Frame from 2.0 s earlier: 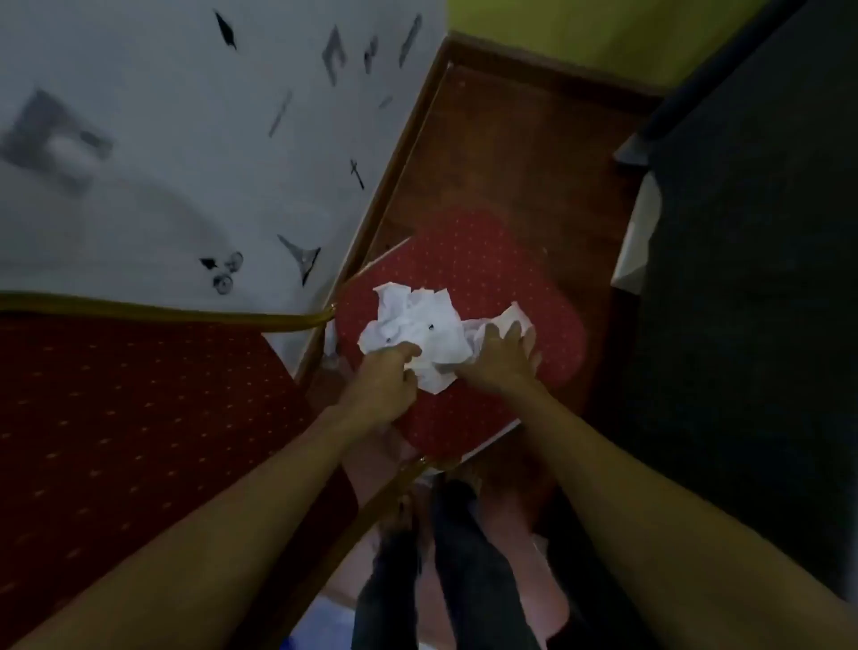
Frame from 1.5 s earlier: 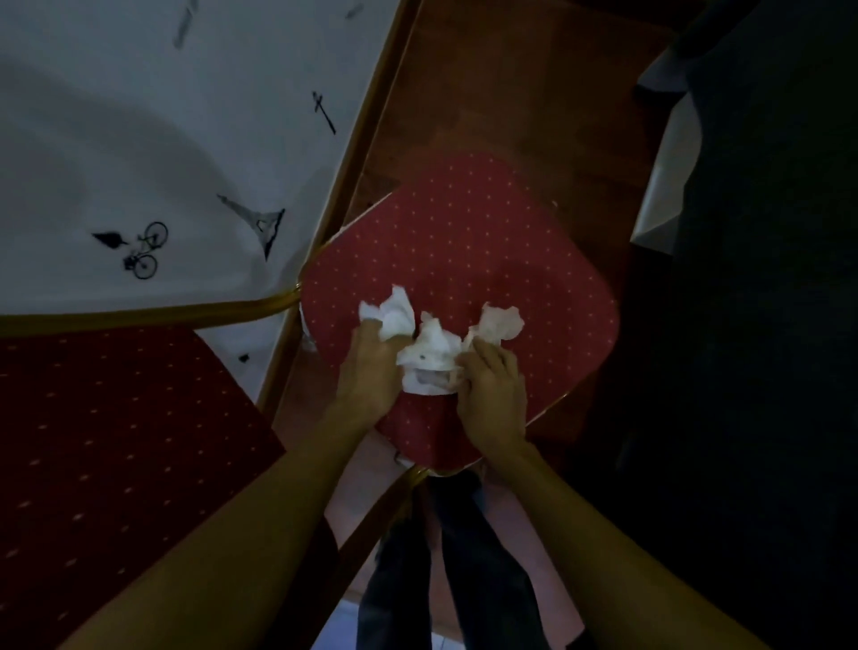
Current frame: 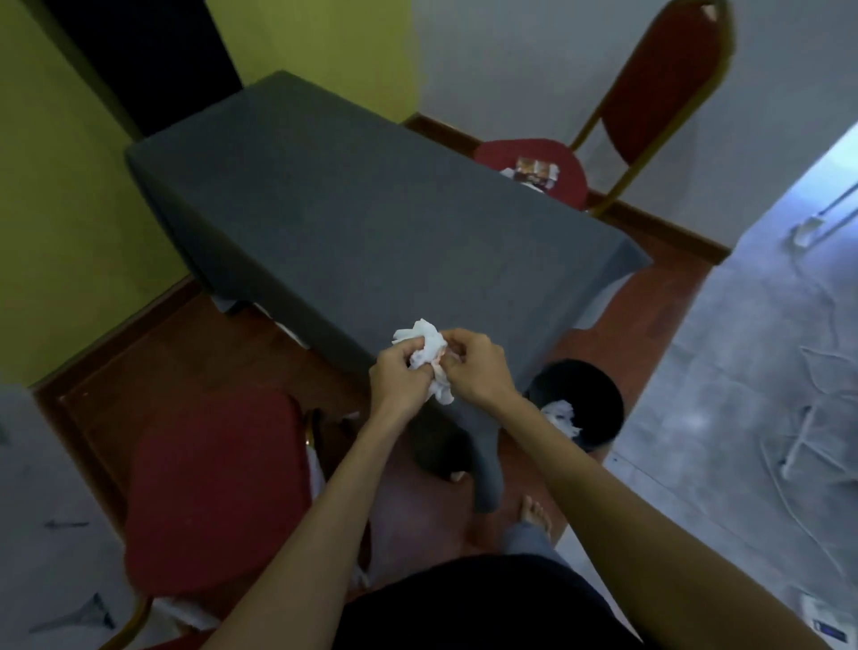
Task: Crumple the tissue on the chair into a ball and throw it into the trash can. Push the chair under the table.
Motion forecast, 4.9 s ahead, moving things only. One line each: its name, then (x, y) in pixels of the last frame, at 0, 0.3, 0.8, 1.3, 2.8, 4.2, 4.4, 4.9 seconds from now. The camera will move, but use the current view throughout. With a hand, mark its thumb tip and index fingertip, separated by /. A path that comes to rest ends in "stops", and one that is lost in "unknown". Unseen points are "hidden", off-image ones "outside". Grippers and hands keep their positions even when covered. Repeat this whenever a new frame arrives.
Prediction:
crumpled white tissue: (426, 348) (524, 329) (579, 381) (570, 412) stops
red chair with gold frame: (208, 516) (208, 516) (208, 516) (208, 516) (208, 516) (236, 489) (251, 448) (257, 386)
left hand: (430, 367)/(442, 350) (557, 337)/(566, 328) (605, 376)/(607, 372) (578, 407)/(575, 391) (119, 617)/(110, 579) outside outside (40, 401)/(4, 392)
right hand: (447, 359)/(434, 343) (565, 335)/(549, 320) (611, 379)/(602, 372) (594, 415)/(597, 407) (183, 638)/(171, 567) outside outside/(69, 570) (105, 474)/(105, 413)

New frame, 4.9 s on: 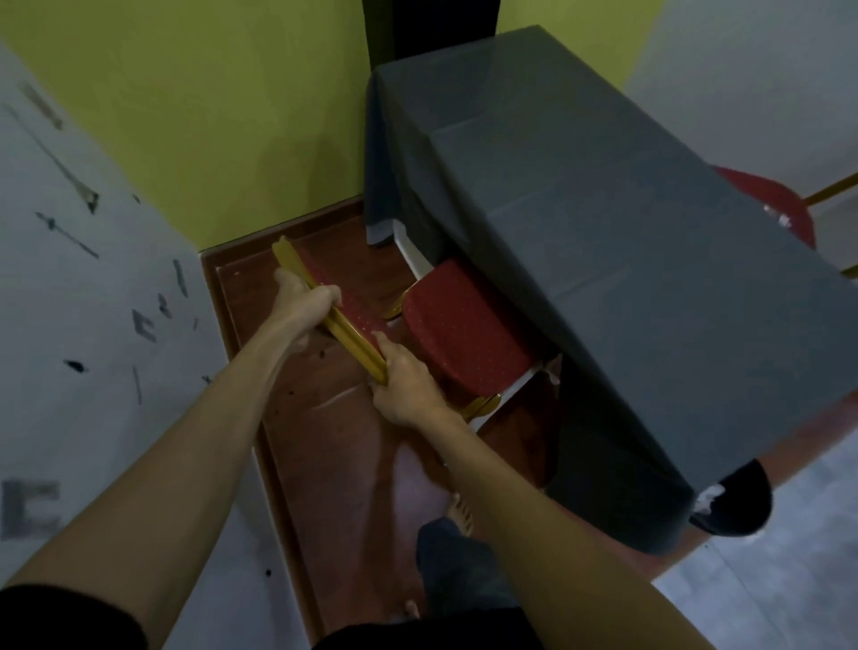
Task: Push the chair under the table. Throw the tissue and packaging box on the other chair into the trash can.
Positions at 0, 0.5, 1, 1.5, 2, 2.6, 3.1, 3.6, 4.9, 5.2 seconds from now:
red chair with gold frame: (422, 335) (417, 274) (429, 234) (435, 241) (464, 280) stops
left hand: (339, 300)/(303, 277) (384, 232)/(357, 207) (429, 202)/(405, 183) (432, 199)/(400, 175) (624, 330)/(613, 292) outside outside outside outside outside/(857, 205)
right hand: (371, 388)/(377, 330) (411, 319)/(415, 261) (455, 290)/(457, 238) (457, 294)/(465, 246) (663, 380)/(662, 342) outside outside outside outside outside/(849, 204)

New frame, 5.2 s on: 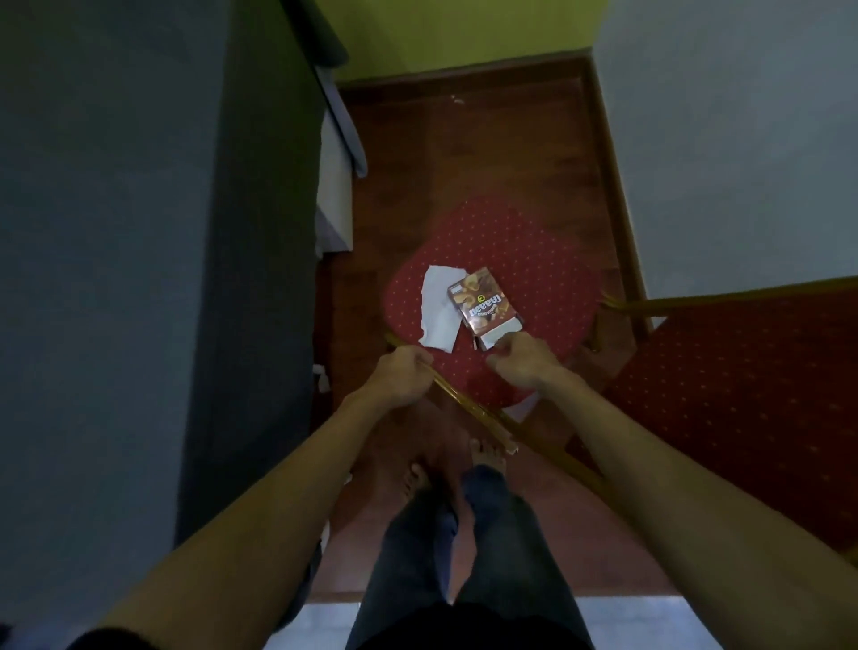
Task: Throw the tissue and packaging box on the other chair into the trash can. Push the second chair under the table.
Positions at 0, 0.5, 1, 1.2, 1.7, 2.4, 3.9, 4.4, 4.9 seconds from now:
white tissue sheet: (440, 308) (443, 296) (448, 322) (431, 332) (233, 419) outside outside hidden hidden
brown snack box: (485, 307) (486, 295) (488, 305) (467, 321) (224, 381) outside outside hidden hidden
left hand: (427, 370)/(436, 368) (445, 339)/(437, 304) (443, 333)/(448, 333) (430, 326)/(427, 341) (213, 415)/(216, 396) outside outside (246, 593)/(255, 524) outside/(851, 538)
right hand: (488, 357)/(493, 355) (474, 329)/(517, 290) (496, 326)/(499, 321) (465, 326)/(470, 311) (221, 411)/(228, 365) outside outside (331, 545)/(333, 479) outside

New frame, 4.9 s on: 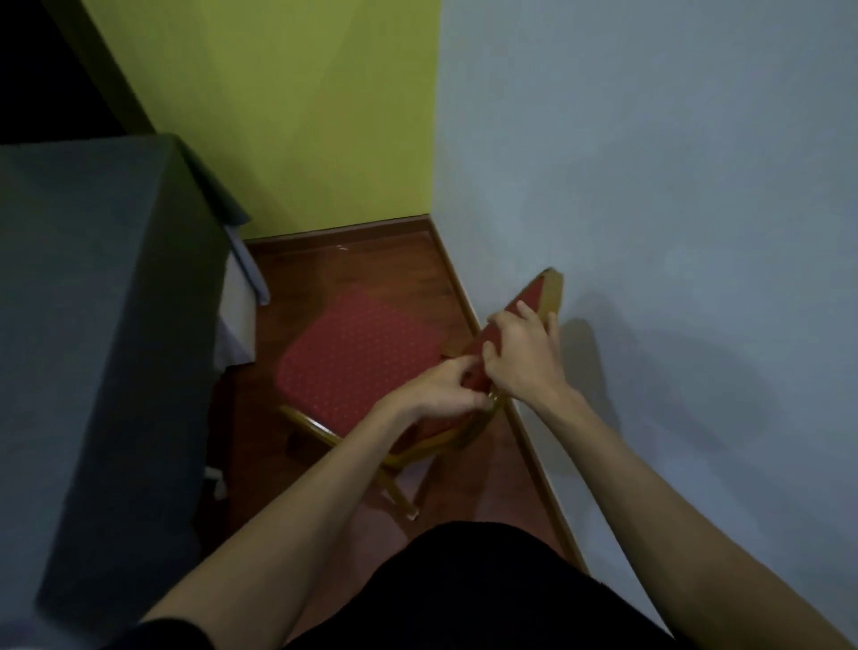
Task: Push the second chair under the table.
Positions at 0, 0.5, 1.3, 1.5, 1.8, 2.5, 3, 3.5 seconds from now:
red chair with gold frame: (416, 375) (412, 382) (329, 367) (318, 361) (313, 359) (274, 343) (236, 345) (232, 336)
left hand: (495, 406)/(489, 369) (492, 400)/(486, 340) (399, 322)/(372, 270) (400, 292)/(362, 246) (393, 264)/(350, 226) (314, 251)/(284, 213) (251, 265)/(229, 222) (250, 263)/(224, 236)
right hand: (489, 344)/(493, 319) (498, 330)/(529, 305) (379, 255)/(396, 230) (367, 231)/(382, 206) (346, 198)/(362, 192) (284, 181)/(296, 181) (224, 194)/(240, 195) (212, 192)/(241, 196)

